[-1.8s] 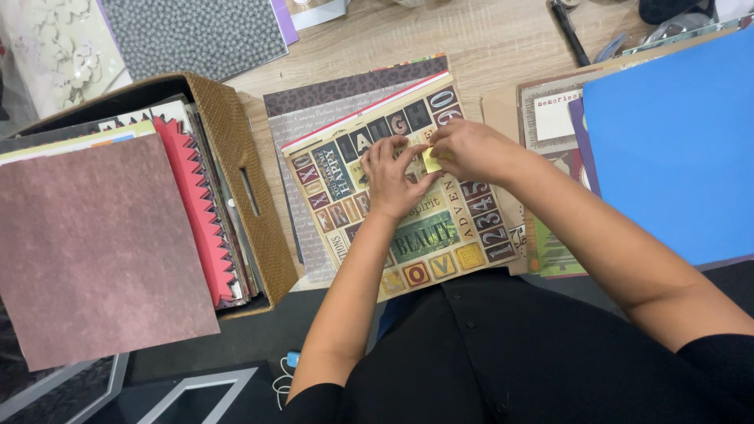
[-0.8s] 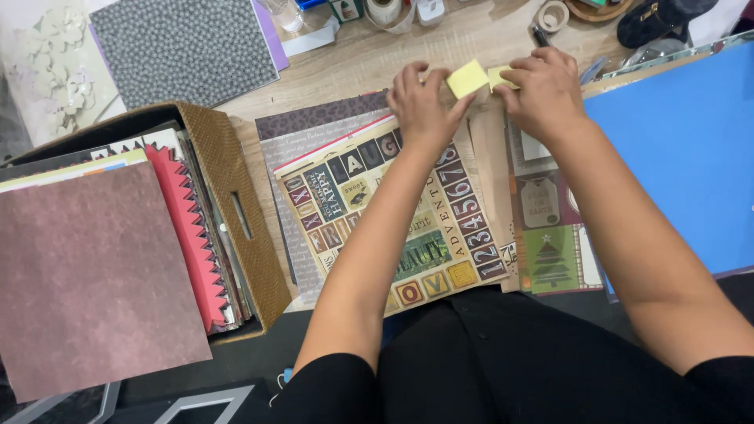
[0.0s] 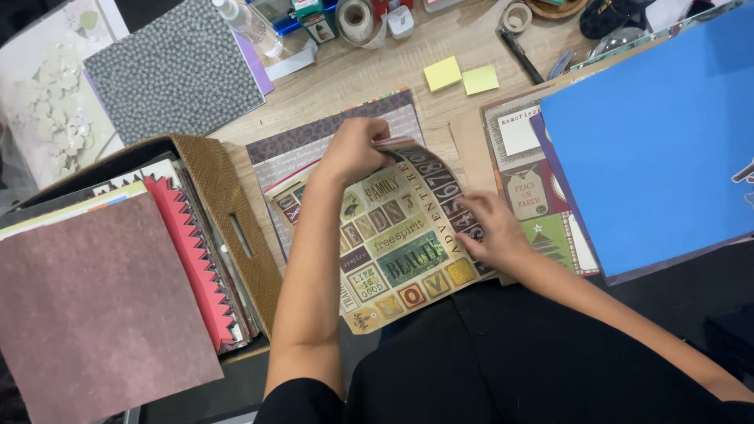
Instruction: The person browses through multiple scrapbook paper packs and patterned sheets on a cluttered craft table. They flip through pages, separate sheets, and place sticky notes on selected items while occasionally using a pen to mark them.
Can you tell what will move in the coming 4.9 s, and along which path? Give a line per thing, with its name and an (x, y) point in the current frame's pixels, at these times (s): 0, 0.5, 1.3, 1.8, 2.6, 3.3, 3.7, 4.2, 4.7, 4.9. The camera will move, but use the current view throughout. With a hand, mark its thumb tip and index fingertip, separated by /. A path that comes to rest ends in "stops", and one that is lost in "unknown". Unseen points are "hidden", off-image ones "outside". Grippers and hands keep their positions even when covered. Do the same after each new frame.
single yellow sticky note: (481, 79) (481, 79) (481, 79) (479, 80) (477, 81) (396, 120) (369, 125) stops
word-and-number patterned paper stack: (389, 230) (406, 203) (398, 175) (392, 157) (388, 227) (384, 222) stops
left hand: (391, 164)/(383, 149) (251, 241)/(220, 260) (285, 230)/(272, 225) (282, 220)/(273, 208) (360, 169)/(360, 166) (342, 168)/(352, 134) (342, 168)/(353, 141) (342, 167)/(352, 146) (344, 174)/(345, 141) (344, 173)/(356, 139)
right hand: (456, 232)/(461, 203) (531, 172)/(542, 151) (463, 160)/(465, 140) (459, 161)/(464, 131) (501, 85)/(484, 77) (397, 113)/(392, 110) (364, 123)/(359, 117) stops

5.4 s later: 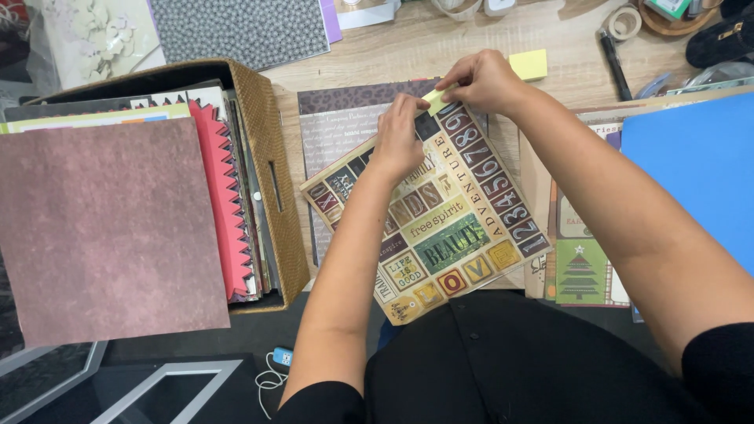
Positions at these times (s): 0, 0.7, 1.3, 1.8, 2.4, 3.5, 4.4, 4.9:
black pen: (614, 66) (614, 66) (614, 66) (613, 41) (546, 50) (468, 82) stops
left hand: (406, 143)/(427, 110) (411, 143)/(428, 106) (415, 145)/(439, 94) (433, 145)/(437, 101) (434, 146)/(435, 110) stops
right hand: (442, 99)/(437, 88) (431, 107)/(435, 107) (468, 83)/(473, 70) (616, 54)/(632, 48) (542, 46)/outside (436, 86)/(449, 98) (443, 85)/(456, 96) (444, 84)/(456, 95)

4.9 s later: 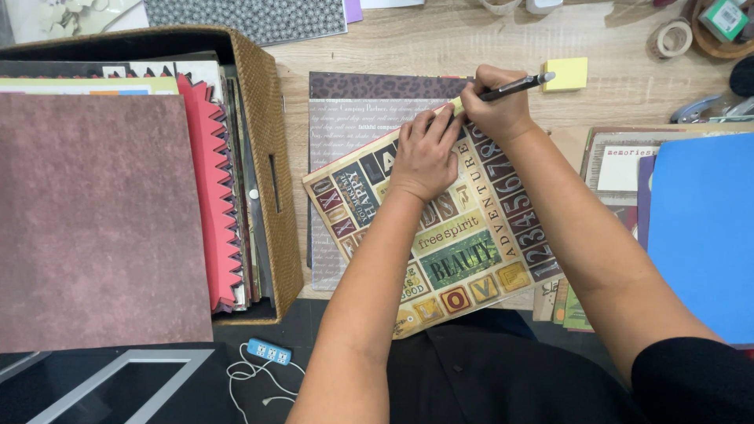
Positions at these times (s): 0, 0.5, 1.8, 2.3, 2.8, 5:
single yellow sticky note: (455, 105) (455, 105) (455, 105) (455, 105) (457, 103) outside
word-and-number patterned paper stack: (432, 218) (432, 218) (432, 218) (432, 218) (432, 218) (170, 217)
black pen: (508, 90) (508, 90) (563, 41) (598, 79) stops
left hand: (454, 156)/(462, 114) (454, 154)/(462, 114) (454, 153)/(464, 114) (455, 152)/(464, 114) (453, 153)/(460, 116) (141, 343)/(212, 331)
right hand: (472, 86)/(485, 100) (476, 85)/(489, 99) (510, 51)/(528, 73) (528, 71)/(539, 71) (479, 83)/(488, 77) (521, 135)/(524, 96)

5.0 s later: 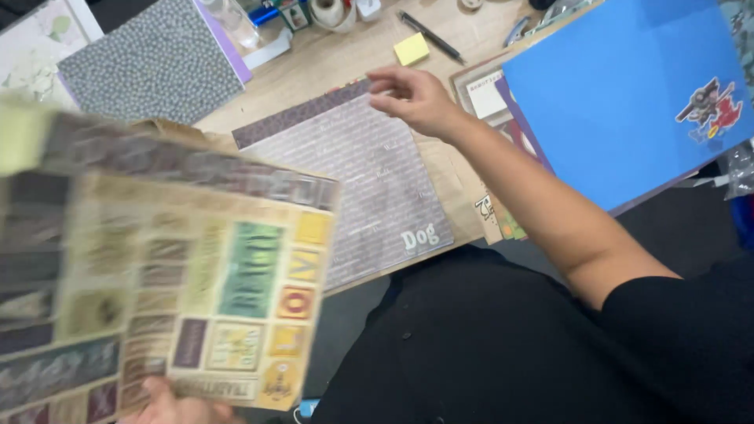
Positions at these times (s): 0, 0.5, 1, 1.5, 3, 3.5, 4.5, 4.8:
single yellow sticky note: (21, 135) (20, 258) (30, 262) stops
word-and-number patterned paper stack: (159, 277) (157, 295) stops
gray Dog text paper sheets: (359, 188) (359, 188) (359, 188) (359, 192) (352, 211) (329, 251) (350, 206) (375, 212)
dark leopard print paper: (300, 114) (300, 114) (300, 114) (300, 114) (300, 114) (300, 114) (372, 127) (375, 118)
left hand: (159, 376)/(221, 357) (179, 369)/(152, 399) (379, 278)/(363, 234) (378, 288)/(377, 253) (383, 287)/(378, 260) (383, 288)/(376, 263) (388, 292)/(378, 257) (364, 209)/(348, 174)
right hand: (373, 101)/(369, 76) (457, 143)/(457, 129) (439, 194)/(433, 178) (466, 220)/(463, 209) (417, 218)/(407, 210) (414, 261)/(384, 248) (411, 217)/(399, 182) (432, 200)/(418, 174)

